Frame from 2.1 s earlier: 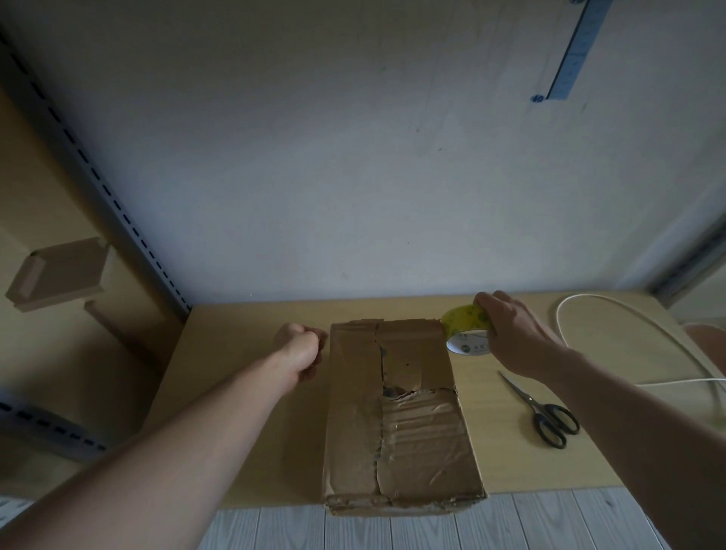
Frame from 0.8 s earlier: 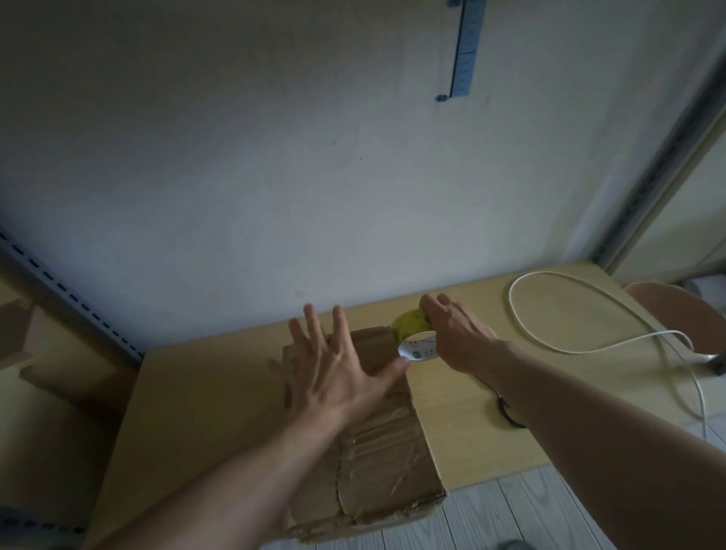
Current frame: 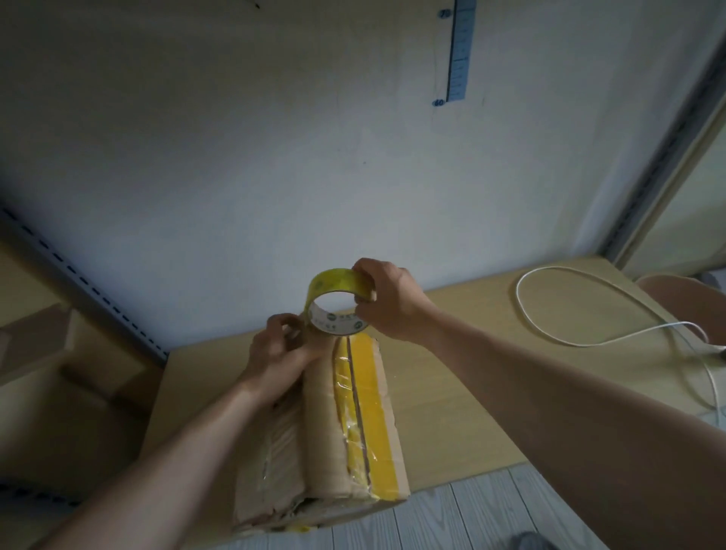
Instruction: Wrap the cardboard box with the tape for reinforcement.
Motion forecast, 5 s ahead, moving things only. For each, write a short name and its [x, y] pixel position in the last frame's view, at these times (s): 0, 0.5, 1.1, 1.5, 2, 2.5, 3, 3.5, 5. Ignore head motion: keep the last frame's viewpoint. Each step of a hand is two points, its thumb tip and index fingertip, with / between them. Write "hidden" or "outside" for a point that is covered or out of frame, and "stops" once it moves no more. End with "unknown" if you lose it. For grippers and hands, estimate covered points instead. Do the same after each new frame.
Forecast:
cardboard box: [321, 431] [269, 435] [267, 439] [263, 442] [270, 441] [277, 441] [282, 442] [319, 446] [298, 439]
yellowish packing tape roll: [339, 302] [297, 320] [303, 320] [300, 329] [399, 360] [403, 378] [391, 382] [362, 352] [398, 369]
left hand: [341, 339]/[304, 315] [256, 365]/[242, 333] [315, 377]/[248, 326] [328, 399]/[249, 341] [325, 401]/[264, 329] [331, 405]/[275, 332] [321, 401]/[271, 325] [322, 364]/[275, 325] [300, 364]/[277, 330]
right hand: [364, 303]/[354, 288] [318, 313]/[303, 299] [300, 318]/[320, 314] [294, 307]/[326, 319] [378, 329]/[407, 347] [389, 350]/[419, 374] [379, 358]/[415, 379] [351, 326]/[383, 352] [396, 366]/[408, 361]

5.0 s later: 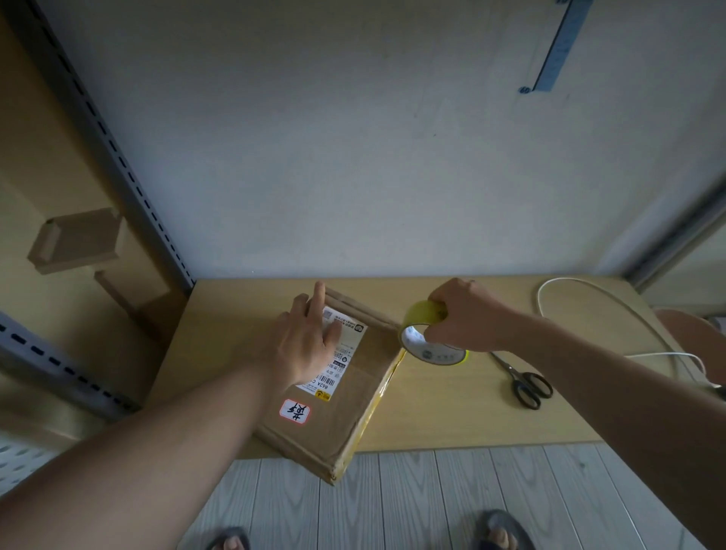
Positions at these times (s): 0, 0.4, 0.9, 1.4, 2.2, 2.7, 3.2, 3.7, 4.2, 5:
cardboard box: [324, 380] [330, 381] [329, 381] [329, 380] [328, 380] [318, 362] [280, 338] [256, 333] [265, 329] [270, 331]
yellowish packing tape roll: [433, 335] [460, 365] [449, 374] [462, 354] [448, 373] [404, 313] [335, 257] [302, 249] [340, 273] [372, 325]
left hand: [335, 314]/[316, 278] [340, 314]/[318, 279] [338, 316]/[317, 279] [341, 314]/[317, 278] [397, 389]/[373, 301] [331, 310]/[307, 277] [338, 297]/[283, 234] [320, 318]/[267, 245] [320, 329]/[290, 247] [319, 327]/[305, 250]
right hand: [432, 332]/[445, 329] [455, 357]/[469, 354] [439, 368]/[458, 361] [462, 350]/[485, 350] [434, 374]/[458, 367] [405, 332]/[413, 318] [331, 272]/[350, 266] [301, 259]/[314, 249] [340, 276]/[354, 270] [371, 328]/[385, 327]

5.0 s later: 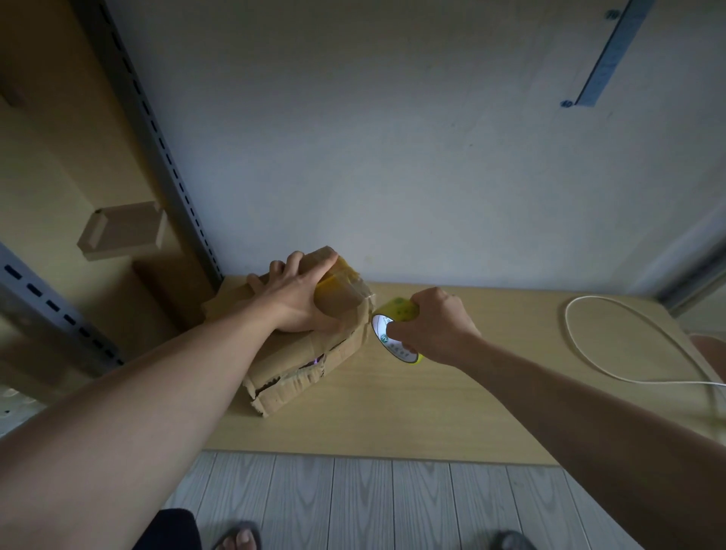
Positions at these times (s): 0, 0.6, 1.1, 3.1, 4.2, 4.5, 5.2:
cardboard box: [297, 329] [310, 340] [354, 379] [338, 380] [310, 358] [273, 348] [314, 374]
yellowish packing tape roll: [399, 330] [394, 322] [415, 294] [447, 383] [387, 306] [328, 275] [337, 284]
left hand: [346, 329]/[335, 252] [348, 321]/[332, 254] [367, 312]/[341, 282] [329, 320]/[324, 312] [336, 303]/[328, 285] [276, 284]/[285, 299] [379, 356]/[303, 283]
right hand: [398, 333]/[412, 333] [391, 339]/[410, 337] [416, 303]/[430, 298] [458, 388]/[464, 380] [393, 318]/[400, 309] [331, 295]/[344, 281] [344, 303]/[362, 295]

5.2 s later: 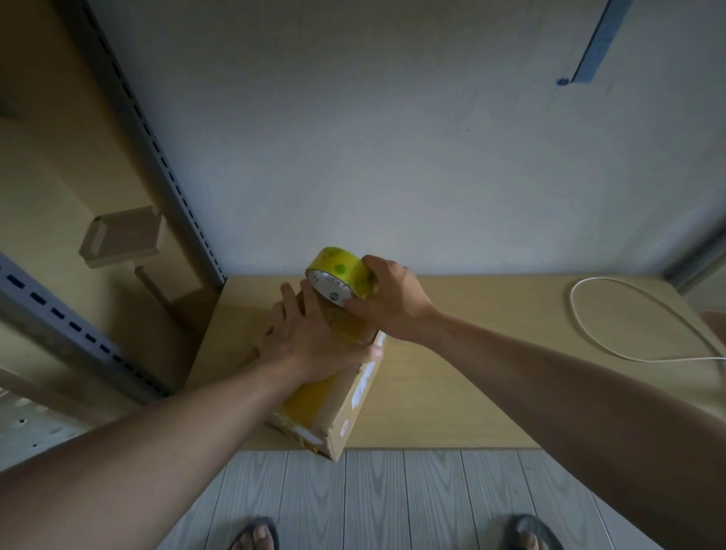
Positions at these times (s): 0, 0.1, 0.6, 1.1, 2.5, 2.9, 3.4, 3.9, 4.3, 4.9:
cardboard box: [320, 369] [322, 368] [327, 369] [334, 363] [380, 375] [367, 374] [368, 375] [375, 374] stops
yellowish packing tape roll: [338, 278] [342, 278] [389, 303] [446, 333] [426, 305] [396, 294] [389, 298] [429, 316] [454, 330] [509, 379]
left hand: [384, 347]/[305, 279] [381, 343]/[306, 279] [383, 348]/[320, 277] [385, 349]/[337, 275] [370, 319]/[348, 287] [385, 333]/[343, 283] [422, 363]/[341, 292] [419, 366]/[347, 288] [422, 372]/[356, 288] [421, 372]/[359, 290]
right hand: [346, 296]/[364, 288] [354, 294]/[370, 286] [393, 314]/[405, 303] [444, 332]/[455, 324] [423, 311]/[433, 293] [400, 297]/[412, 290] [396, 297]/[411, 293] [432, 321]/[434, 303] [454, 336]/[466, 324] [509, 377]/[518, 373]

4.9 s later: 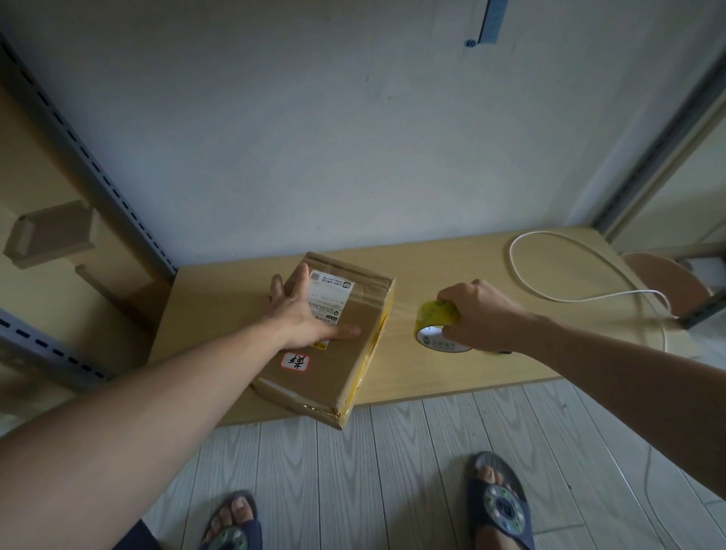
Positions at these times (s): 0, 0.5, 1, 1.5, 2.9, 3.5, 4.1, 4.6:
cardboard box: [326, 338] [326, 337] [327, 338] [327, 339] [324, 334] [272, 299] [260, 295] [267, 298]
yellowish packing tape roll: [442, 327] [441, 328] [446, 305] [460, 326] [439, 345] [341, 252] [308, 238] [354, 270]
left hand: [361, 330]/[302, 262] [360, 328]/[301, 262] [360, 333]/[300, 257] [363, 335]/[306, 261] [365, 338]/[383, 274] [270, 254]/[276, 213] [293, 296]/[257, 237] [293, 303]/[268, 229]
right hand: [442, 325]/[450, 320] [436, 327]/[453, 323] [434, 307]/[462, 298] [456, 327]/[477, 324] [419, 352]/[450, 346] [338, 264]/[358, 252] [316, 243]/[323, 235] [357, 269]/[363, 263]

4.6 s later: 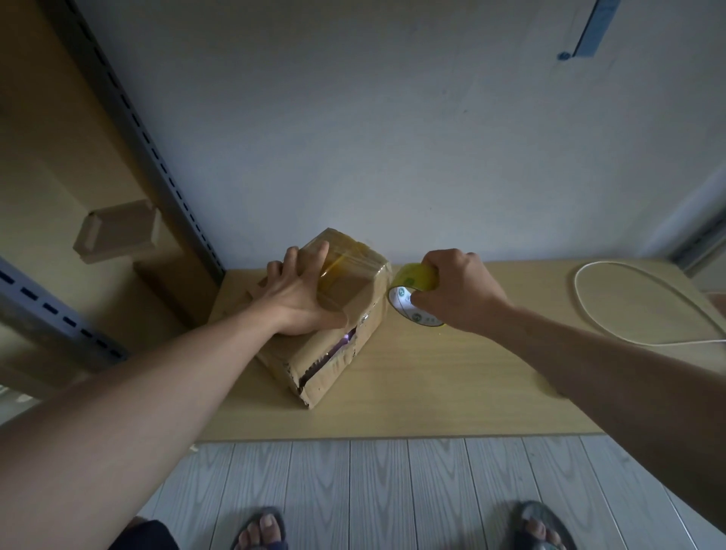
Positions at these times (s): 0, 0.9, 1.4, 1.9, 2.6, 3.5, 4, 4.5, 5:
cardboard box: [320, 315] [323, 315] [351, 339] [349, 343] [350, 338] [368, 336] [366, 336] [370, 336] [383, 346]
yellowish packing tape roll: [416, 295] [406, 319] [400, 271] [379, 266] [450, 320] [499, 349] [481, 400] [472, 395] [480, 325]
left hand: [347, 324]/[325, 242] [347, 323]/[334, 251] [342, 292]/[337, 276] [408, 355]/[348, 279] [409, 347]/[346, 281] [407, 356]/[357, 282] [408, 356]/[355, 280] [396, 365]/[366, 276] [398, 319]/[379, 319]
right hand: [419, 294]/[427, 288] [413, 329]/[424, 323] [404, 288]/[418, 281] [383, 286]/[391, 264] [455, 320]/[463, 315] [502, 343]/[513, 349] [486, 400]/[497, 403] [468, 401]/[491, 400] [486, 329]/[493, 318]

